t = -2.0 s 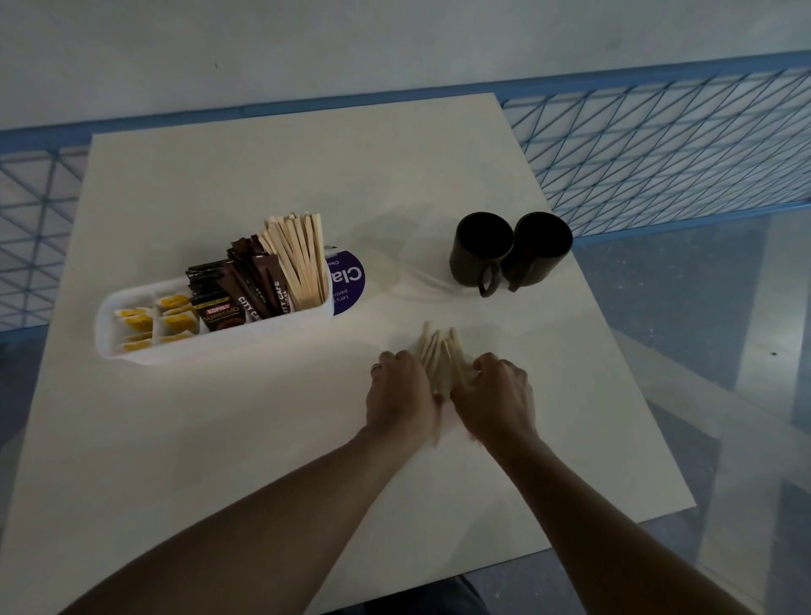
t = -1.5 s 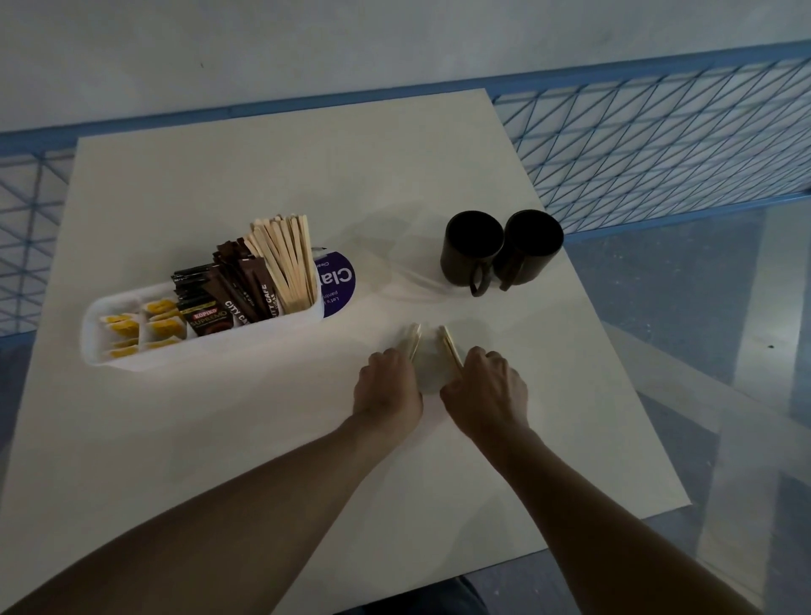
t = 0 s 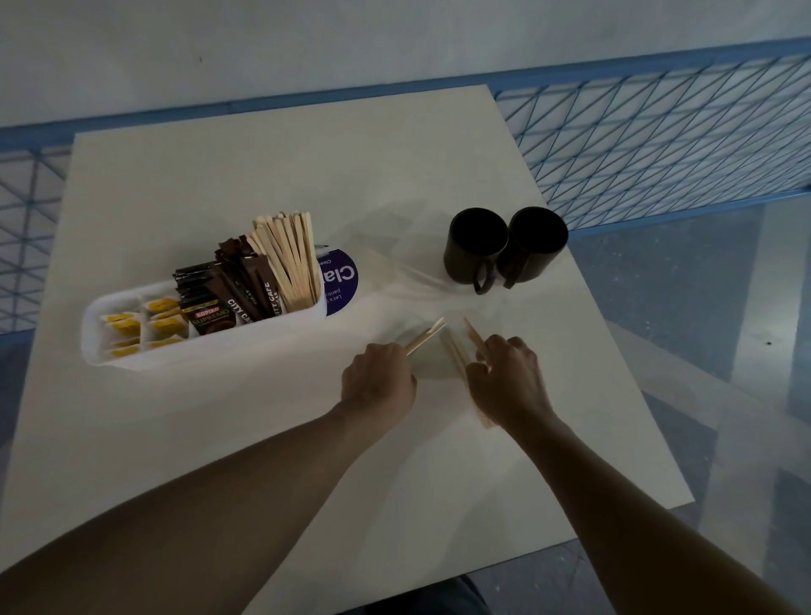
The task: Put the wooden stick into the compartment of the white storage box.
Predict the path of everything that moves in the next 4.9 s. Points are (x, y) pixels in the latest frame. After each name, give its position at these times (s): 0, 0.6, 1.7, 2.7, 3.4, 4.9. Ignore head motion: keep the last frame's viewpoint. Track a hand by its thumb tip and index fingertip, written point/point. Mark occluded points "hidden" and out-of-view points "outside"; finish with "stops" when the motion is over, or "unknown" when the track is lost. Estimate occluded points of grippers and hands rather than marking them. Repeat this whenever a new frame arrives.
bunch of wooden stir sticks: (411, 347) (405, 355) (382, 347) (395, 369) (355, 332) (258, 231)
bunch of wooden stir sticks: (476, 355) (458, 356) (481, 350) (460, 359) (420, 322) (297, 244)
left hand: (403, 368)/(392, 362) (402, 381)/(386, 371) (387, 359)/(385, 371) (396, 388)/(381, 372) (360, 335)/(367, 332) (252, 216)/(249, 195)
right hand: (475, 363)/(481, 355) (463, 376)/(469, 370) (479, 356)/(482, 359) (456, 385)/(465, 376) (414, 324)/(397, 329) (280, 258)/(292, 260)

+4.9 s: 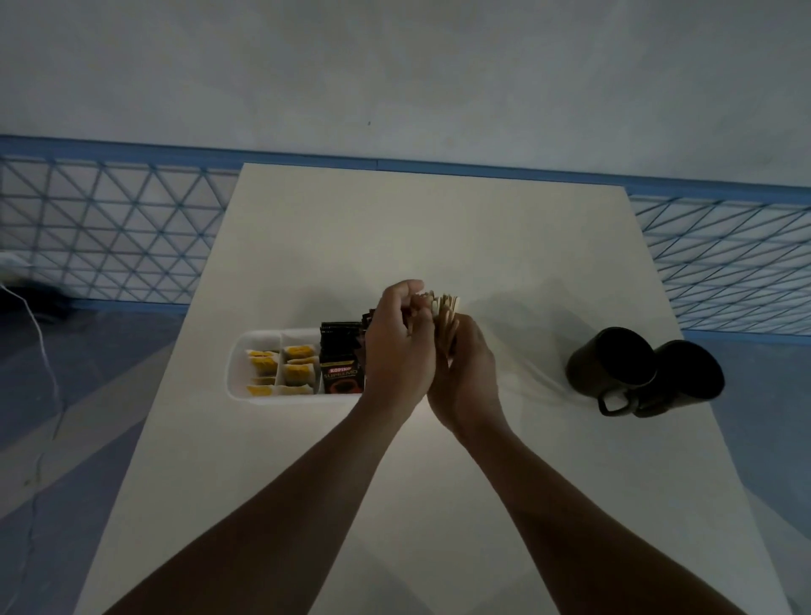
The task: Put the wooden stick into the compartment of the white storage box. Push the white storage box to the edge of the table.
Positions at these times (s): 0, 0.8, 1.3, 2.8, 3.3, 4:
white storage box: (340, 370) (340, 370) (340, 370) (340, 370) (357, 355) (475, 227)
left hand: (423, 302)/(423, 281) (392, 319)/(389, 301) (424, 297)/(419, 282) (290, 411)/(250, 367) (306, 390)/(275, 344) (442, 241)/(408, 213)
right hand: (428, 341)/(436, 342) (401, 355)/(451, 304) (425, 338)/(441, 281) (385, 408)/(427, 347) (400, 389)/(442, 325) (520, 255)/(556, 206)

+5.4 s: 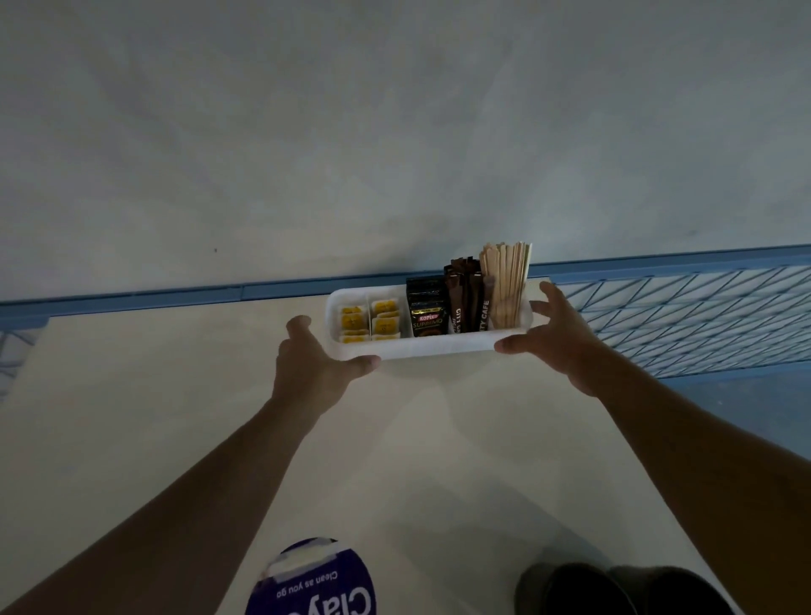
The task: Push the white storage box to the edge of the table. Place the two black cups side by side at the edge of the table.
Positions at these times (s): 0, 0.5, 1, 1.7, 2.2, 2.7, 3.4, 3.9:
black mug: (570, 596) (570, 596) (570, 596) (571, 609) (497, 570) (294, 485) (204, 361) (208, 337)
black mug: (672, 599) (672, 599) (672, 599) (660, 600) (617, 581) (415, 483) (299, 354) (293, 328)
left hand: (377, 356)/(312, 319) (401, 493)/(381, 488) outside outside outside (283, 591)/outside (179, 393)/(193, 416) (178, 359)/(193, 378)
right hand: (496, 346)/(539, 284) (585, 398)/(599, 364) outside outside outside (415, 577)/(399, 609) (279, 383)/(268, 402) (273, 350)/(261, 364)

